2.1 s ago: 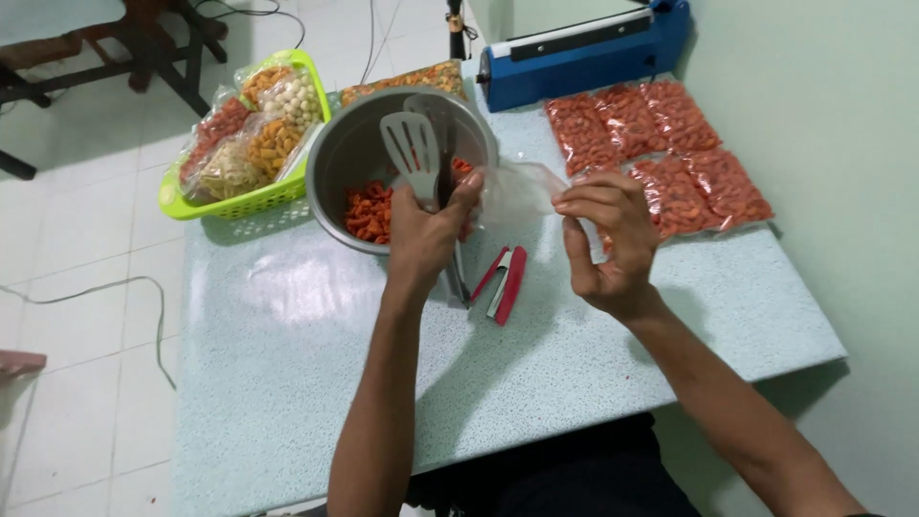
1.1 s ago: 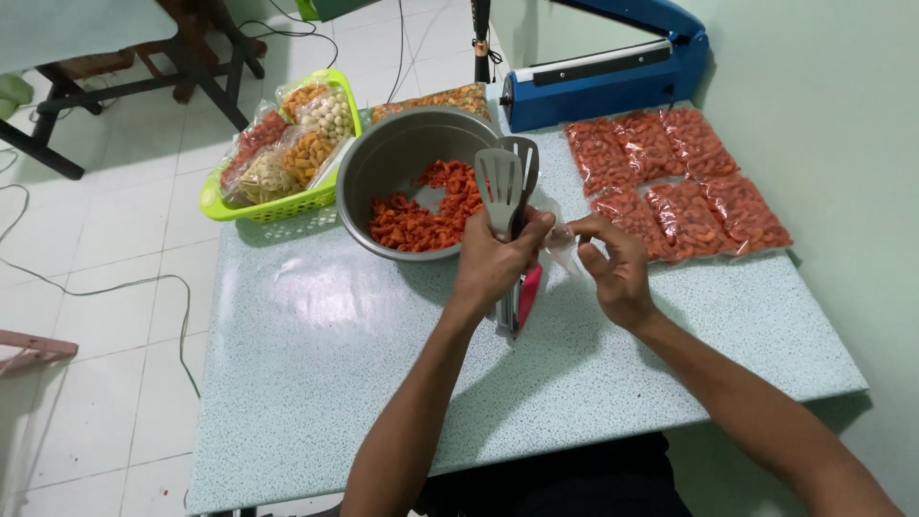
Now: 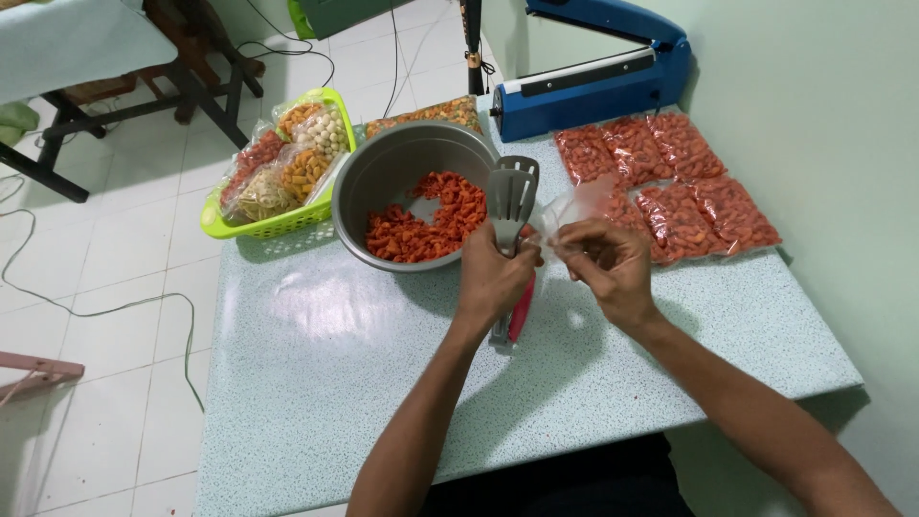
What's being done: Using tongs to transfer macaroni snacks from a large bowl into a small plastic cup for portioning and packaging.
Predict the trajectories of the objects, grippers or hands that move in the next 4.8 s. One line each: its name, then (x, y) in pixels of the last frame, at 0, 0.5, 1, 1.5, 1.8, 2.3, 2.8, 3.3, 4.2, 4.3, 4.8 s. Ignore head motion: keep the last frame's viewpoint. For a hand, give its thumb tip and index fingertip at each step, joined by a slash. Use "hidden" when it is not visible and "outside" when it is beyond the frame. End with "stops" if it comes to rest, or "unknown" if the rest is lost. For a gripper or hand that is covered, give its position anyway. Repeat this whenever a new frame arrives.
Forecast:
gray slotted tongs: (507, 244) (513, 243) (514, 246) (507, 249) (511, 253) (508, 255) (538, 261) (529, 253) (542, 261) (543, 259) (516, 247)
small clear plastic bag: (572, 215) (567, 228) (557, 232) (560, 245) (569, 251) (561, 245) (582, 271) (559, 262) (586, 259) (586, 258) (570, 247)
left hand: (532, 244)/(531, 241) (537, 246)/(531, 242) (545, 244)/(536, 242) (530, 251)/(540, 233) (535, 251)/(540, 228) (537, 247)/(536, 233) (578, 269)/(551, 257) (531, 257)/(533, 249) (571, 257)/(554, 244) (576, 261)/(555, 245) (553, 237)/(548, 237)
right hand: (559, 248)/(563, 241) (573, 234)/(575, 230) (576, 229)/(570, 226) (580, 229)/(575, 243) (586, 230)/(586, 250) (577, 235)/(590, 235) (582, 245)/(584, 240) (569, 249)/(573, 240) (564, 260)/(563, 242) (570, 263)/(569, 250) (551, 276)/(555, 227)

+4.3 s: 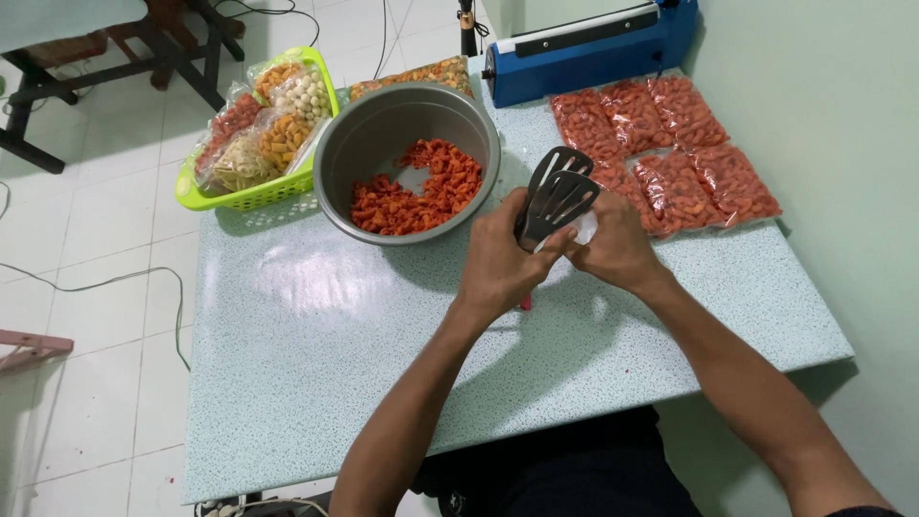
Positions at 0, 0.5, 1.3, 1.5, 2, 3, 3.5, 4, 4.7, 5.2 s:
gray slotted tongs: (536, 230) (508, 217) (510, 218) (498, 214) (520, 221) (508, 219) (505, 219) (497, 218) (517, 220) (523, 227)
small clear plastic bag: (582, 228) (564, 217) (572, 211) (563, 207) (561, 206) (564, 204) (562, 202) (570, 182) (572, 192) (573, 205)
left hand: (571, 231)/(549, 214) (547, 206)/(541, 206) (541, 205)/(535, 203) (538, 215)/(522, 203) (557, 219)/(548, 217) (550, 203)/(544, 215) (537, 209)/(538, 207) (547, 195)/(531, 206) (547, 212)/(542, 217) (552, 221)/(540, 228)
right hand: (564, 234)/(563, 221) (544, 248)/(549, 196) (574, 189)/(570, 177) (567, 185)/(579, 179) (554, 209)/(559, 201) (560, 213)/(565, 210) (588, 181)/(569, 197) (552, 220)/(561, 211) (579, 184)/(584, 175) (556, 210)/(563, 197)

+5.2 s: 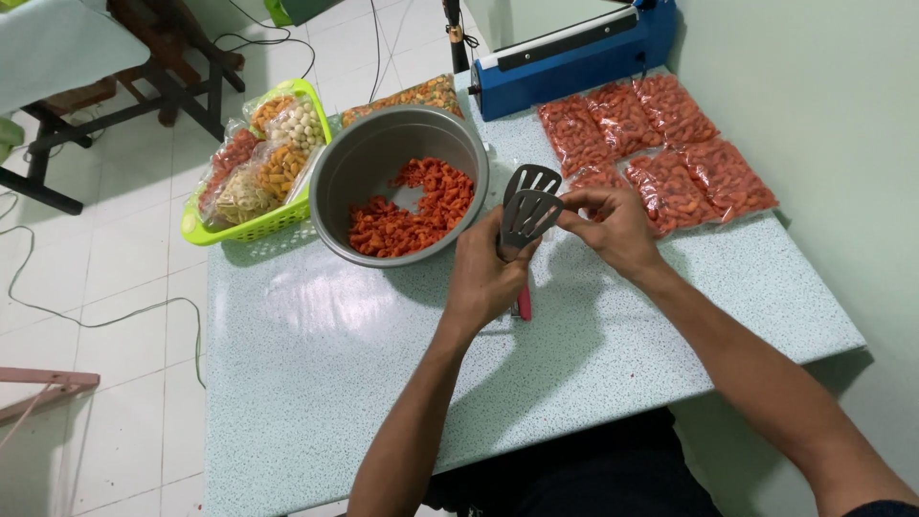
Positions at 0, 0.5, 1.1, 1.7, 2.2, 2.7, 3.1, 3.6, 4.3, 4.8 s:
gray slotted tongs: (514, 241) (510, 238) (509, 242) (512, 247) (517, 256) (521, 259) (532, 274) (539, 279) (524, 275) (519, 272)
small clear plastic bag: (563, 215) (559, 217) (554, 255) (557, 248) (576, 234) (567, 255) hidden hidden hidden hidden
left hand: (542, 233)/(531, 241) (541, 232)/(528, 248) (539, 240)/(535, 243) (545, 258)/(532, 266) (551, 266)/(550, 259) (560, 270)/(557, 269) (586, 288)/(567, 278) (598, 296)/(586, 283) (576, 293)/(568, 261) (573, 292)/(561, 287)
right hand: (548, 220)/(554, 207) (567, 203)/(569, 205) (542, 231)/(531, 232) (544, 234)/(534, 231) (543, 245)/(537, 212) (531, 259)/(544, 241) (523, 268)/(531, 232) (526, 288)/(523, 238) (534, 260)/(539, 214) (530, 254)/(548, 229)

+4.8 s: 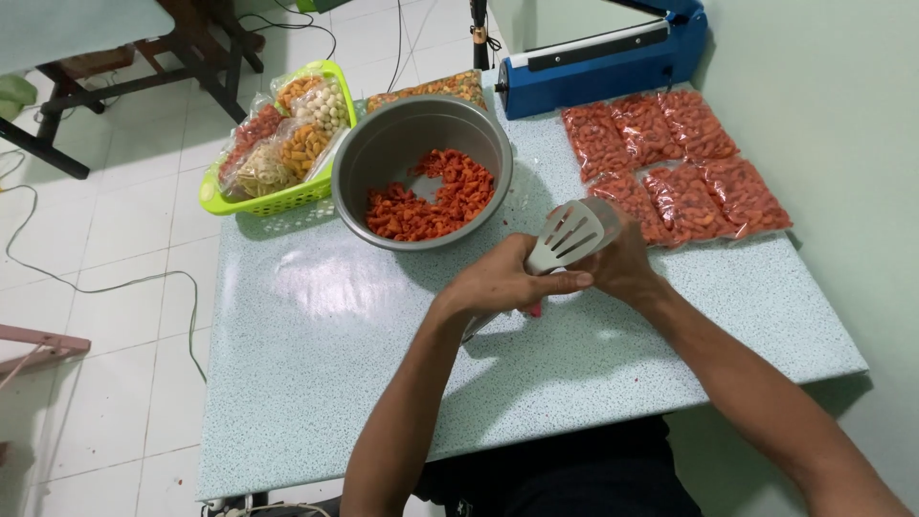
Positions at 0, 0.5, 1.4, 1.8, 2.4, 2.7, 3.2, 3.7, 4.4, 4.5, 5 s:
gray slotted tongs: (537, 263) (510, 241) (383, 202) (369, 189) (393, 189) (388, 188) (386, 177) (383, 196) (391, 194) (402, 194) (440, 206)
small clear plastic bag: hidden (566, 234) (563, 246) (563, 244) (561, 243) (559, 246) (554, 241) (544, 196) (529, 215) stops
left hand: (590, 286)/(576, 282) (532, 197)/(547, 205) (440, 181)/(422, 195) (419, 184)/(406, 188) (439, 176)/(426, 190) (440, 174)/(423, 185) (440, 163)/(429, 176) (434, 171)/(425, 175) (448, 166)/(439, 169) (463, 167)/(453, 168) (505, 188)/(495, 175)
right hand: (545, 250)/(565, 227) (548, 241)/(557, 220) (530, 263)/(541, 231) (527, 268)/(540, 234) (528, 266)/(542, 229) (525, 262)/(547, 214) (534, 255)/(535, 220) (510, 206)/(522, 178) (501, 231)/(514, 199) (496, 228)/(512, 197) (501, 220)/(515, 194)

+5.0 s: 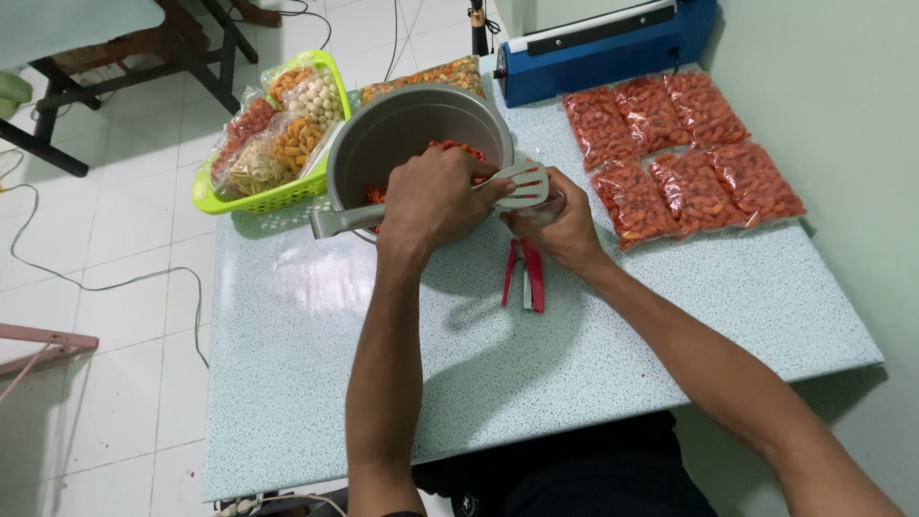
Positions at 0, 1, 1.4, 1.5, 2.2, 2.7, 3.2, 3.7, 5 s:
gray slotted tongs: (438, 203) (414, 213) (334, 244) (304, 289) (257, 435) (267, 433) (391, 261) (426, 218) (394, 180)
left hand: (505, 183)/(495, 169) (484, 195)/(470, 184) (420, 221)/(407, 204) (391, 269)/(384, 251) (345, 405)/(328, 381) (343, 402)/(340, 382) (479, 243)/(464, 211) (496, 202)/(488, 190) (446, 156)/(428, 172)
right hand: (502, 216)/(515, 188) (502, 225)/(515, 191) (497, 231)/(512, 201) (497, 231)/(510, 203) (497, 227)/(508, 202) (495, 228)/(510, 202) (506, 231)/(514, 201) (509, 225)/(519, 200) (508, 210)/(509, 165)

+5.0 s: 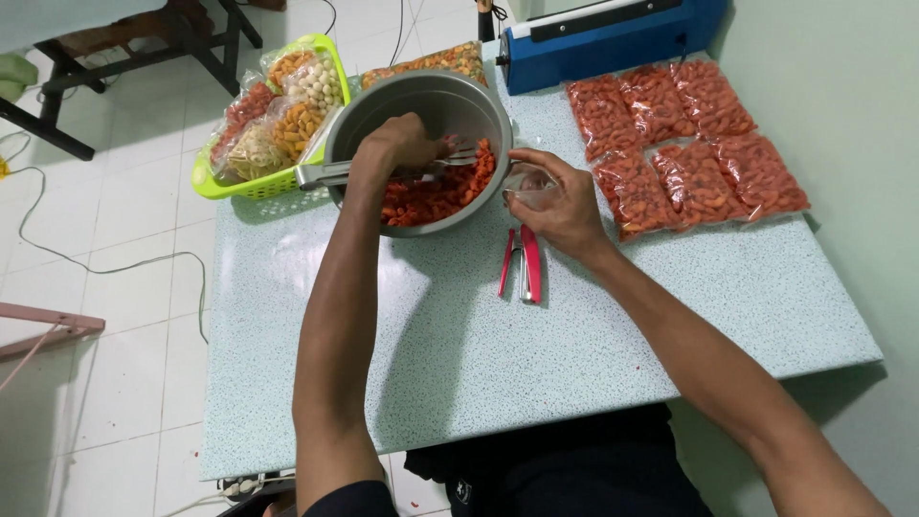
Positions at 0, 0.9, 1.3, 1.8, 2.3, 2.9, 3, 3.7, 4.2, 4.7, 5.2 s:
gray slotted tongs: (393, 167) (379, 172) (377, 174) (384, 176) (386, 170) (432, 169) (444, 174) (452, 177) (449, 177) stops
left hand: (446, 143)/(427, 159) (436, 144)/(425, 157) (431, 138)/(422, 162) (436, 139)/(423, 168) (437, 125)/(427, 167) (485, 131)/(476, 166) (502, 136)/(488, 171) (525, 147)/(503, 148) (527, 155)/(507, 145) (515, 153)/(500, 139) (523, 161)/(509, 144)
right hand: (506, 198)/(507, 153) (508, 220)/(519, 195) (505, 202)/(519, 178) (500, 186)/(517, 160) (503, 195)/(518, 172) (504, 210)/(515, 188) (506, 211)/(514, 188) (513, 215)/(512, 184) (509, 211)/(508, 179) (510, 212)/(510, 176) (512, 209)/(514, 158)

